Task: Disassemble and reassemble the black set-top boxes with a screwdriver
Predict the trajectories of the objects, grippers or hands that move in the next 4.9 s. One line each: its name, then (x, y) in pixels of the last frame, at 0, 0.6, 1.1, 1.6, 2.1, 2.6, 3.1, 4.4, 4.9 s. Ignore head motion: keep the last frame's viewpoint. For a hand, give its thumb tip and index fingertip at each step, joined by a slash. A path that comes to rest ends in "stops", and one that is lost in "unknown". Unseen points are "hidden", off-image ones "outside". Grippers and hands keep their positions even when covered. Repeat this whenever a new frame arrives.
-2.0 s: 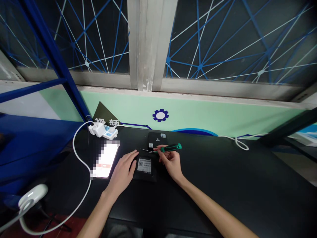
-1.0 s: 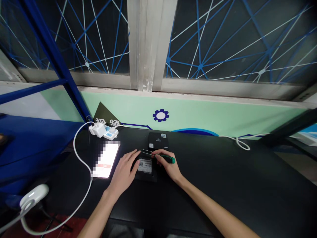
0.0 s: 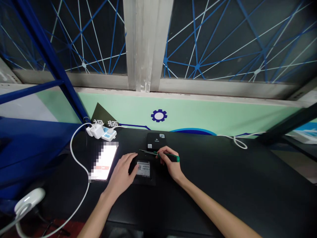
long green and black screwdriver: (162, 157) (165, 156) (168, 157) (169, 157) (158, 151) (157, 149) (154, 149) stops
left hand: (137, 164)/(139, 155) (136, 163)/(132, 166) (134, 165)/(137, 156) (136, 163)/(138, 153) (136, 162)/(140, 153) (136, 162)/(140, 153) (136, 162)/(137, 155) stops
right hand: (159, 151)/(159, 155) (161, 150)/(161, 155) (165, 149)/(165, 158) (165, 148)/(166, 158) (154, 152)/(155, 149) (154, 152)/(150, 148) (154, 152)/(154, 151) (154, 152)/(152, 152) (151, 154)/(154, 150)

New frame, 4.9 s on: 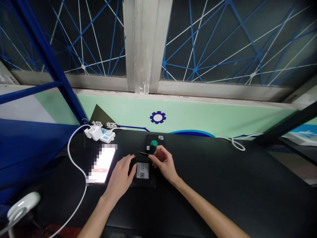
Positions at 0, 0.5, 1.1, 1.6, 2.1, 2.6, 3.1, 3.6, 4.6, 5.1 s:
right hand: (150, 156)/(153, 152) (153, 153)/(150, 148) (151, 154)/(150, 151) (152, 154)/(151, 151) (151, 154)/(150, 153) (153, 152)/(150, 153) (152, 153)/(153, 154) (151, 154)/(153, 149) (149, 157)/(150, 160) (151, 155)/(151, 157)

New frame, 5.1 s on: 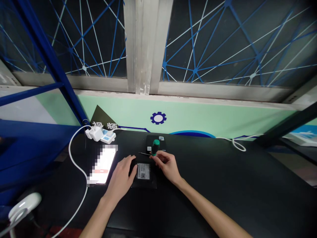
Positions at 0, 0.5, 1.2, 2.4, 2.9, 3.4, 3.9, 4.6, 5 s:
black set-top box with white barcode label: (144, 172) (144, 173) (143, 172) (143, 174) (144, 174) (144, 181) (143, 178) (143, 175) (143, 175)
long green and black screwdriver: (154, 154) (153, 156) (160, 152) (160, 163) (161, 163) (166, 161) (170, 162) stops
left hand: (135, 165)/(136, 157) (135, 166)/(135, 157) (135, 166)/(136, 157) (135, 167)/(140, 158) (135, 167)/(141, 158) (138, 169)/(135, 170) (134, 169)/(135, 164) (134, 168)/(136, 163) (134, 167)/(136, 162)
right hand: (152, 156)/(152, 158) (150, 159)/(155, 163) (158, 154)/(155, 156) (154, 159)/(156, 163) (154, 160)/(156, 165) (160, 156)/(162, 163) (165, 154)/(166, 164) (165, 155)/(168, 166) (164, 155)/(167, 167)

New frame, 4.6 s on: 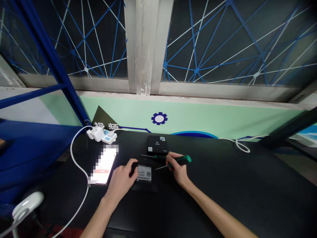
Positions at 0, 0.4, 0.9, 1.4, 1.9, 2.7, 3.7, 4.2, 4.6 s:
long green and black screwdriver: (173, 164) (173, 164) (161, 159) (159, 158) (160, 159) (157, 161) (156, 158) stops
left hand: (134, 168)/(137, 163) (135, 168)/(137, 162) (135, 167)/(137, 160) (135, 167)/(137, 159) (137, 162)/(138, 160) stops
right hand: (166, 155)/(168, 167) (165, 155)/(168, 167) (155, 160)/(159, 159) (155, 160)/(156, 158) (154, 162)/(155, 162) (153, 164)/(151, 162) (153, 161)/(154, 156) (153, 161)/(151, 160) (155, 160)/(155, 156)

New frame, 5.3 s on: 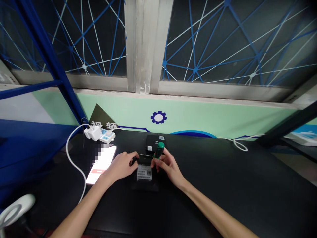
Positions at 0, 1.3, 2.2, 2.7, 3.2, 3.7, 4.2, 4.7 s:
right hand: (155, 158)/(154, 155) (155, 159)/(153, 155) (155, 160)/(153, 158) (153, 164)/(152, 155) (151, 163)/(154, 164) (153, 162)/(152, 164) (153, 160)/(157, 164) (156, 157)/(156, 161)

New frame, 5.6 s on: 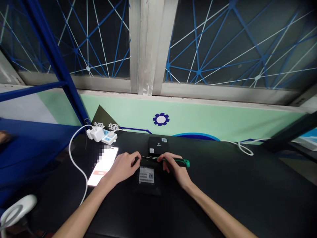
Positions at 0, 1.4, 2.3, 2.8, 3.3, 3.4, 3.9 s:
long green and black screwdriver: (171, 161) (176, 165) (166, 181) (165, 183) stops
short green and black screwdriver: (157, 159) (157, 159) (157, 159) (157, 159) (159, 160) (159, 160) (163, 153)
left hand: (139, 160)/(140, 163) (145, 173)/(132, 166) (146, 165)/(144, 164) (146, 163)/(138, 165) (144, 162)/(142, 164) stops
right hand: (165, 153)/(159, 161) (175, 147)/(176, 151) (159, 162)/(160, 161) (160, 162)/(160, 163) (169, 164)/(165, 158) (168, 164)/(164, 159) (167, 155)/(165, 153)

